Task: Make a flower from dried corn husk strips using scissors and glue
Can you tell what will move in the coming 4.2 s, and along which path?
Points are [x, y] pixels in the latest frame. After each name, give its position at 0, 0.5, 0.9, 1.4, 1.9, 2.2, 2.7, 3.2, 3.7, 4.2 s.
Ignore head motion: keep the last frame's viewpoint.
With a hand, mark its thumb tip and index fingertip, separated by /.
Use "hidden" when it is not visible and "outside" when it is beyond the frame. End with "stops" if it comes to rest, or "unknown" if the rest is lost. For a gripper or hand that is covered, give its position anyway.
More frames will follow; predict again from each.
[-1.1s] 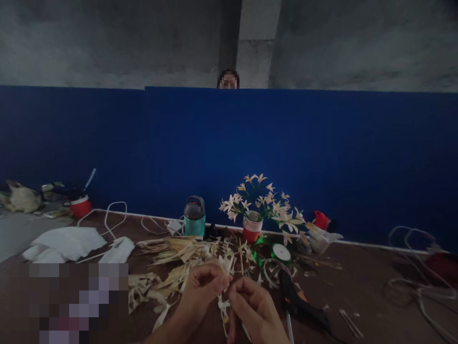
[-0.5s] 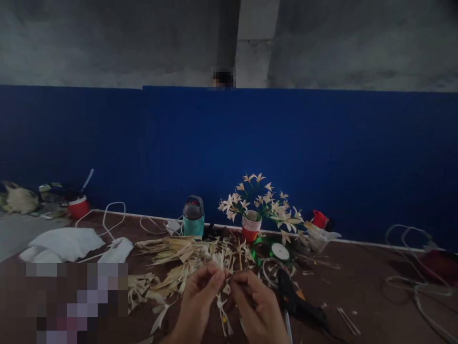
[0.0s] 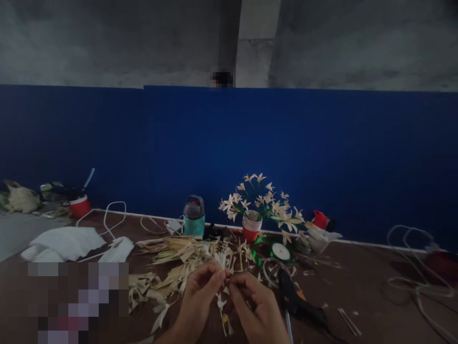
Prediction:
pale corn husk flower: [221, 266] [224, 270] [226, 274] [227, 273] [231, 285] [235, 292] [240, 297] [229, 275] [230, 273] [239, 296]
left hand: [224, 271]/[223, 280] [229, 282]/[229, 283] [230, 289]/[229, 296] [229, 283]/[228, 293] [228, 285]/[235, 284] [233, 288]/[243, 285] [239, 293]/[248, 302] [226, 272]/[225, 274] [228, 273]/[228, 277] [239, 294]/[238, 303]
right hand: [229, 284]/[226, 294] [239, 292]/[233, 296] [235, 291]/[230, 302] [234, 296]/[226, 301] [237, 291]/[229, 289] [246, 278]/[246, 290] [243, 278]/[245, 290] [239, 276]/[239, 286] [236, 276]/[239, 279] [242, 276]/[238, 277]

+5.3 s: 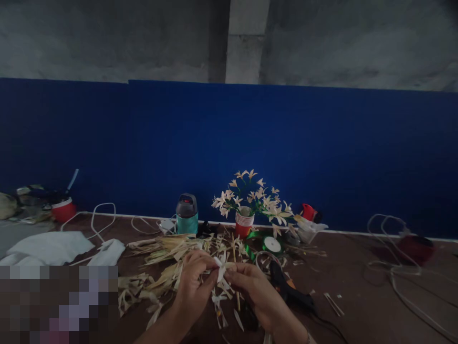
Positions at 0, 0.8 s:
pale corn husk flower: [222, 271] [210, 253]
left hand: [217, 267]/[220, 270] [212, 254]/[212, 257]

